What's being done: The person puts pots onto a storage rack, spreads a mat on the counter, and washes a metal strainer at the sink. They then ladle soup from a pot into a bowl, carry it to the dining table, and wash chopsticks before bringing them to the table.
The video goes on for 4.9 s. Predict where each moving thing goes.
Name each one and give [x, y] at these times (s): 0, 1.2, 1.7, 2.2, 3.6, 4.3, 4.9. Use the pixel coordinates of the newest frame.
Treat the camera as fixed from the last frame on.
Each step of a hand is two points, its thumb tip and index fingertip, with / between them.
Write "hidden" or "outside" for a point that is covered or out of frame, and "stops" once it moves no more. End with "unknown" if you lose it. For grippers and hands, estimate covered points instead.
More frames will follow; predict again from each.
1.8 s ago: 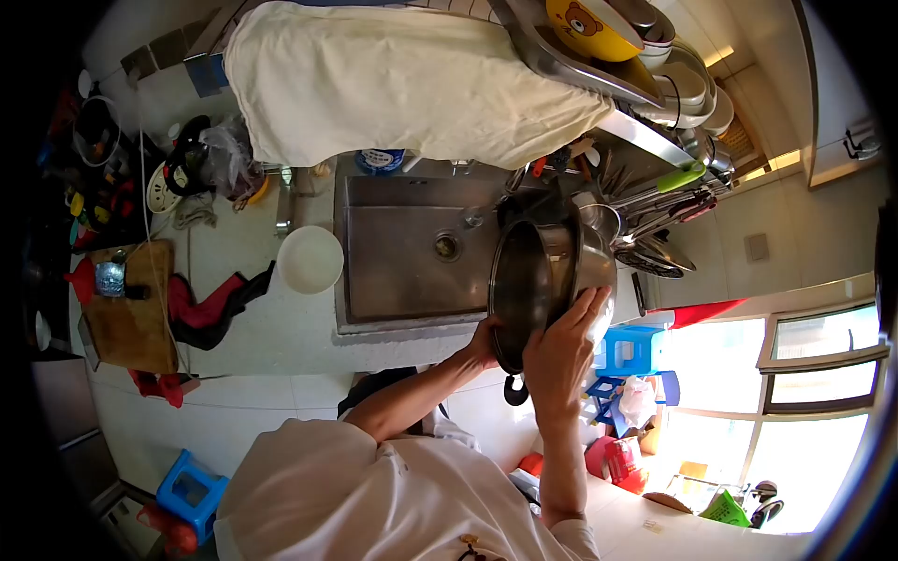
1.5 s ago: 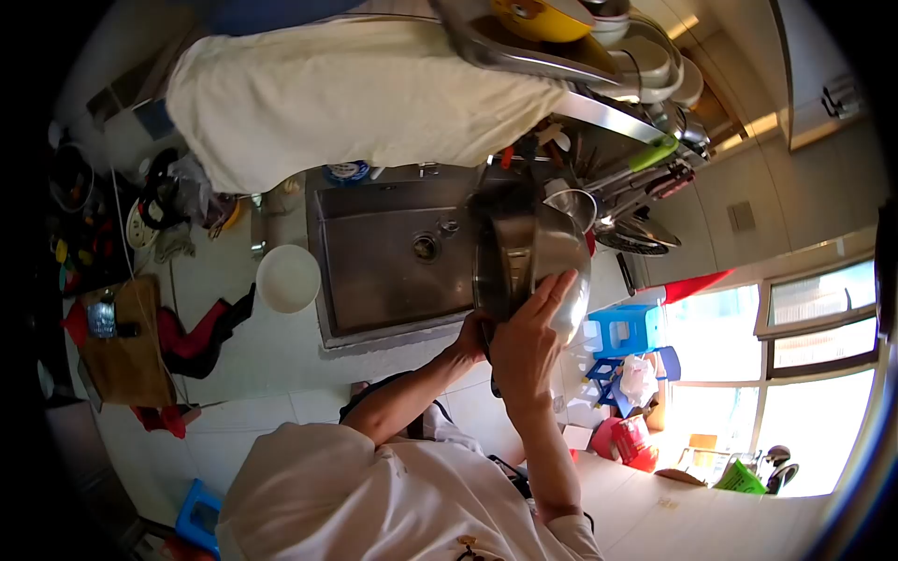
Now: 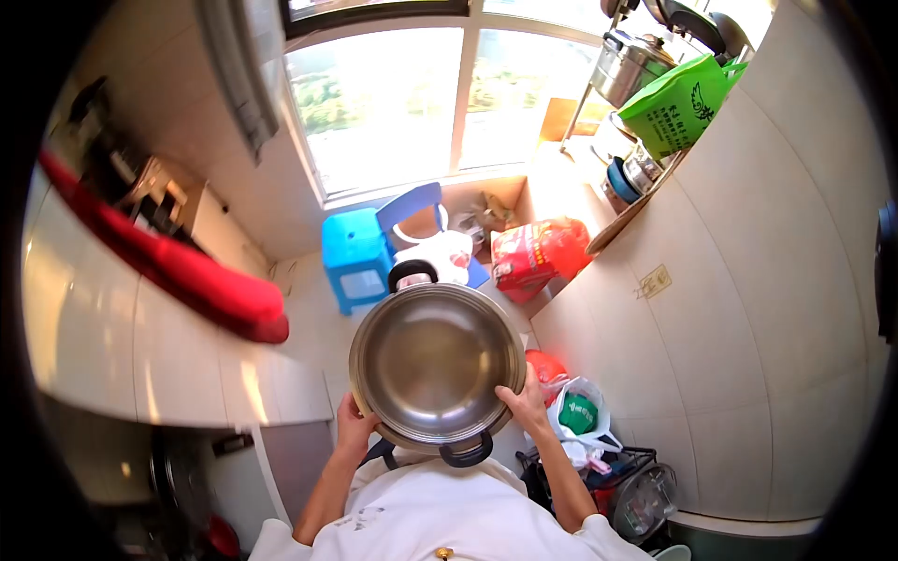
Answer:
steel pot with black handles: [436, 365] [469, 190] [513, 173] [480, 183] outside outside outside
stainless steel basin: [436, 370] [476, 201] [515, 187] [483, 199] [562, 13] outside outside
left hand: [382, 409]/[370, 391] [439, 198]/[448, 209] [479, 179]/[481, 180] [447, 195]/[450, 196] outside/[542, 10] [525, 18]/[520, 16] [488, 98]/[486, 105]
right hand: [497, 386]/[512, 363] [520, 198]/[515, 197] [555, 189]/[551, 191] [528, 190]/[524, 192] [597, 33]/[601, 23] outside outside

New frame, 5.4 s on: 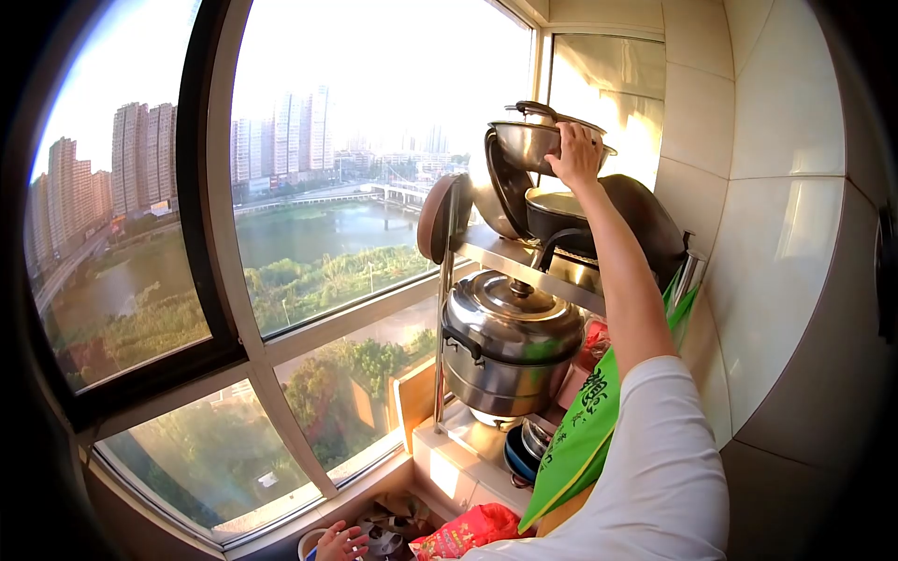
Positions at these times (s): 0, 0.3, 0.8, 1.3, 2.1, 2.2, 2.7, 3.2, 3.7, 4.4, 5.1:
steel pot with black handles: [556, 116] [557, 115] [548, 119] [550, 126] [523, 155] [523, 155] hidden hidden hidden hidden hidden
stainless steel basin: [539, 147] [540, 147] [538, 153] [540, 159] [497, 202] [497, 202] hidden hidden hidden hidden hidden
left hand: [343, 535]/[349, 526] [349, 537]/[351, 526] [359, 536]/[358, 527] [363, 539]/[365, 530] outside/[373, 560] outside outside unknown
right hand: [549, 157]/[560, 127] [553, 149]/[563, 124] [553, 147]/[557, 133] [558, 157]/[562, 141] [448, 155]/[438, 128] [282, 262]/[259, 247] outside unknown

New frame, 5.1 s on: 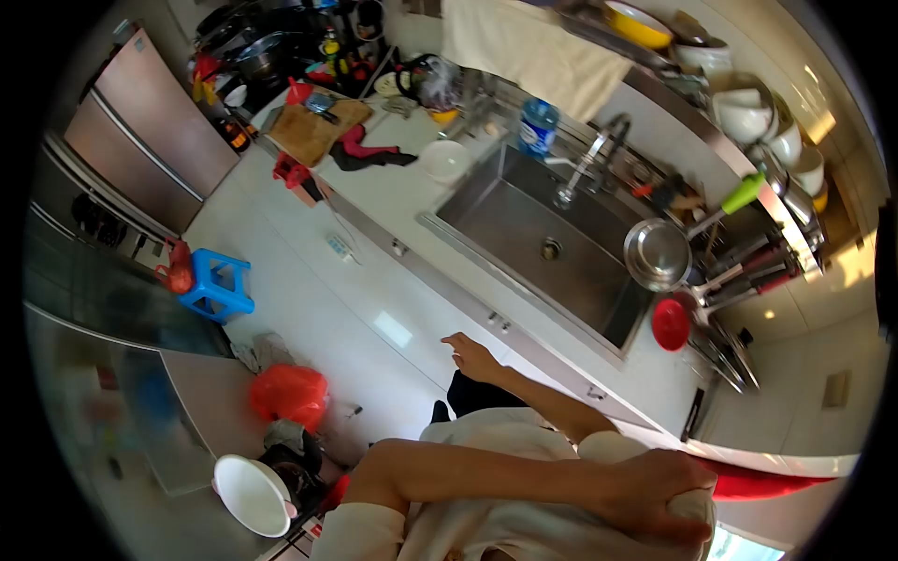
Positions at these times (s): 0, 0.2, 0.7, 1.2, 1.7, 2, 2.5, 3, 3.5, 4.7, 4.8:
pink cloth with black trim: [365, 151] [365, 151] [366, 152] [433, 207] [455, 243] [558, 320] [671, 390] [666, 390] [648, 345] [455, 250] [435, 236]
left hand: [684, 555]/[678, 505] [594, 438]/[602, 384] [318, 102]/[348, 107] [235, 86]/[269, 127] [232, 117]/[257, 188] [427, 173]/[444, 303] [780, 431]/[736, 464] [787, 452]/[745, 475] [784, 419]/[742, 441] [370, 159]/[424, 216] [331, 148]/[386, 196]
right hand: [458, 355]/[446, 339] [391, 276]/[378, 260] [344, 164]/[340, 152] [408, 222]/[415, 202] [433, 263]/[444, 239] [542, 333]/[551, 309] [668, 397]/[670, 393] [653, 395]/[657, 384] [635, 320]/[648, 308] [417, 248]/[436, 228] [398, 230]/[418, 214]

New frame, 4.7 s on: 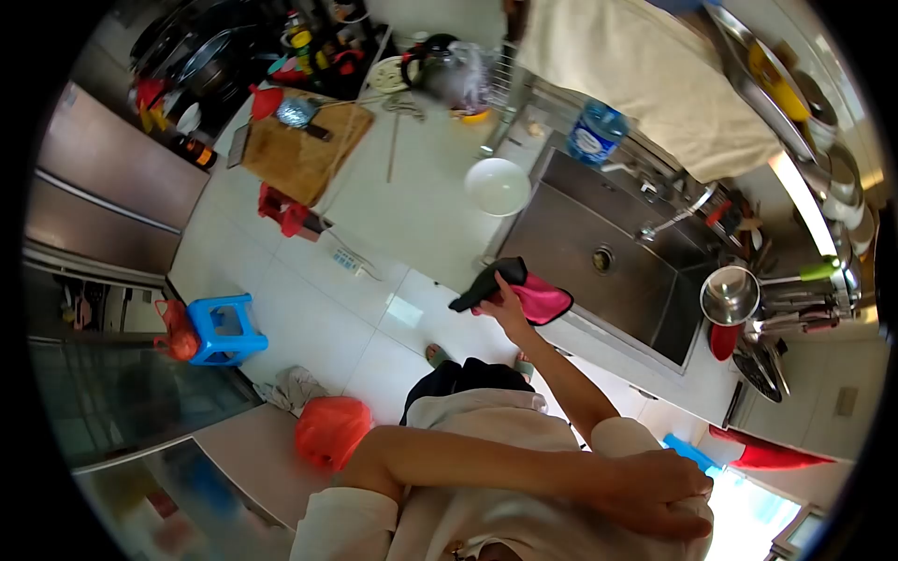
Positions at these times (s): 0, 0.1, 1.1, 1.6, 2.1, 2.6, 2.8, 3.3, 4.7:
pink cloth with black trim: [519, 292] [497, 281] [402, 171] [454, 172] [424, 249] [420, 227] [435, 259] [511, 190] [443, 244]
white bowl: [497, 187] [497, 187] [497, 187] [497, 187] [497, 187] [502, 198] [478, 192] [426, 145] [440, 133]
left hand: [697, 545]/[688, 509] outside/[662, 513] [398, 147]/[451, 139] [471, 49]/[538, 97] [561, 198]/[602, 219] [476, 193]/[471, 198] [449, 185]/[445, 194] [402, 153]/[402, 161] [393, 230]/[395, 223]
right hand: [482, 304]/[496, 272] [458, 290]/[474, 260] [374, 161]/[382, 139] [454, 146]/[474, 135] [419, 235]/[433, 217] [399, 237]/[406, 213] [442, 247]/[446, 225] [514, 172]/[509, 160] [442, 202]/[437, 192]

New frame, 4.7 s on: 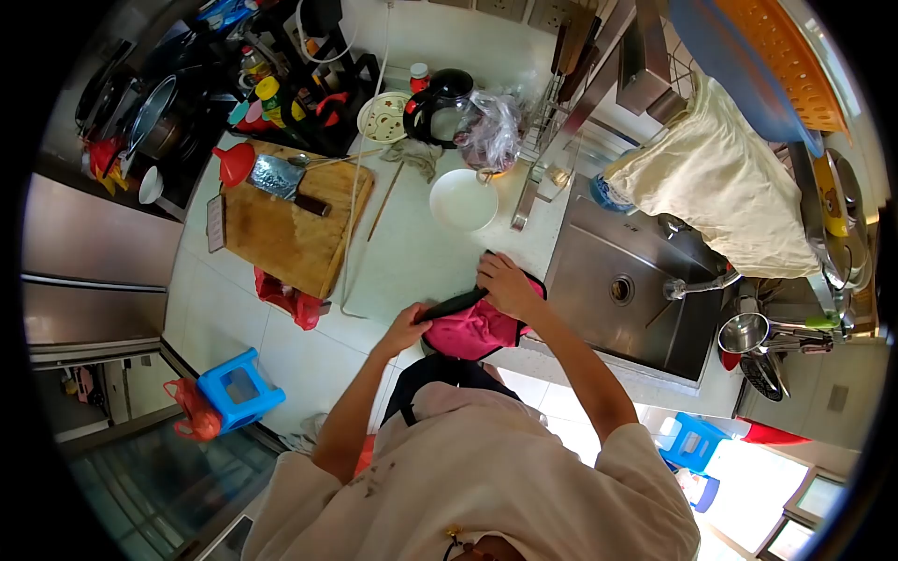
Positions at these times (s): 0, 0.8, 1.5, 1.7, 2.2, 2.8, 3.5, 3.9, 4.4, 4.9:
pink cloth with black trim: [480, 317] [454, 298] [442, 303] [446, 296] [445, 295] [442, 288] stops
metal sink strainer: [620, 289] [620, 289] [620, 289] [620, 289] [620, 289] [621, 289] [592, 305] [291, 307] [267, 295] [267, 293]
red plastic bag of food scraps: [289, 299] [289, 299] [289, 299] [289, 299] [289, 299] [289, 299] [289, 299] [289, 299] [272, 297] [249, 298]
left hand: [433, 323]/[432, 313] [407, 255]/[406, 248] [365, 311]/[359, 311] [382, 291]/[375, 275] [416, 260]/[401, 230] [428, 420]/[417, 400] [317, 356]/[307, 351] [280, 299]/[278, 307] [281, 314]/[279, 316] [274, 321]/[272, 322]
right hand: [486, 293]/[479, 283] [518, 295]/[518, 287] [491, 375]/[490, 369] [497, 329]/[496, 310] [534, 307]/[541, 287] [606, 303]/[603, 301] [589, 316]/[596, 314] [313, 326]/[315, 313] [282, 302]/[280, 280] [282, 297]/[278, 287]

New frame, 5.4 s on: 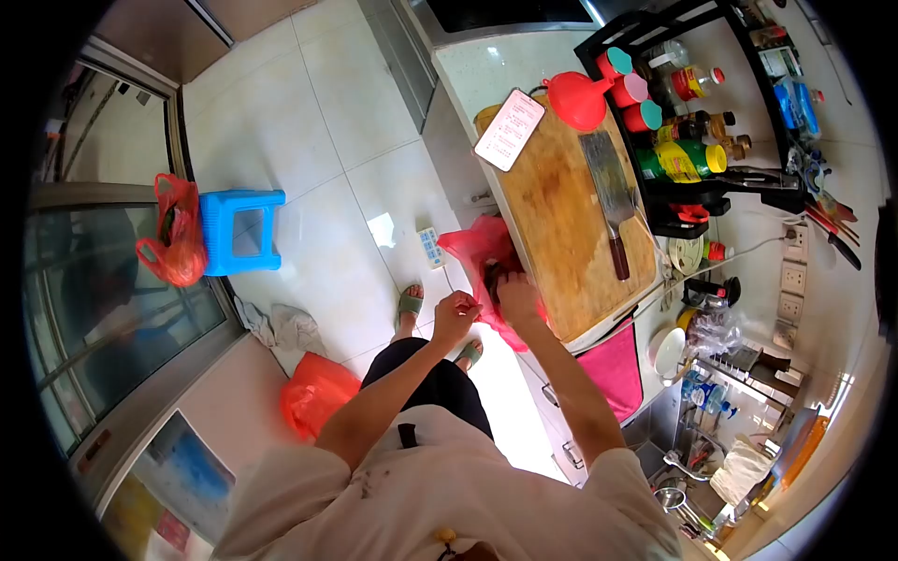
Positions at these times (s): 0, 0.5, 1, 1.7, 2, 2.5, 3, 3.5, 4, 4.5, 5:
metal sink strainer: [497, 279] [504, 289] [550, 337] [596, 404] [593, 401] [582, 380] [596, 374] [599, 381] [592, 361] [586, 354] [589, 350]
red plastic bag of food scraps: [484, 273] [490, 273] [501, 289] stops
left hand: [480, 303]/[474, 302] [480, 306]/[473, 303] [472, 310]/[465, 301] [588, 383]/[592, 372] [585, 373]/[595, 365] [574, 351]/[585, 347] [547, 310]/[548, 302] [519, 308]/[521, 291] [516, 307]/[522, 302] [510, 319]/[526, 299] [549, 354]/[560, 338]
right hand: [503, 288]/[504, 276] [508, 298]/[507, 279] [530, 347]/[564, 314] [563, 394]/[608, 371] [563, 391]/[609, 367] [555, 374]/[601, 347] [571, 375]/[617, 346] [577, 382]/[619, 357] [572, 365]/[613, 338] [567, 357]/[610, 330] [570, 353]/[614, 327]

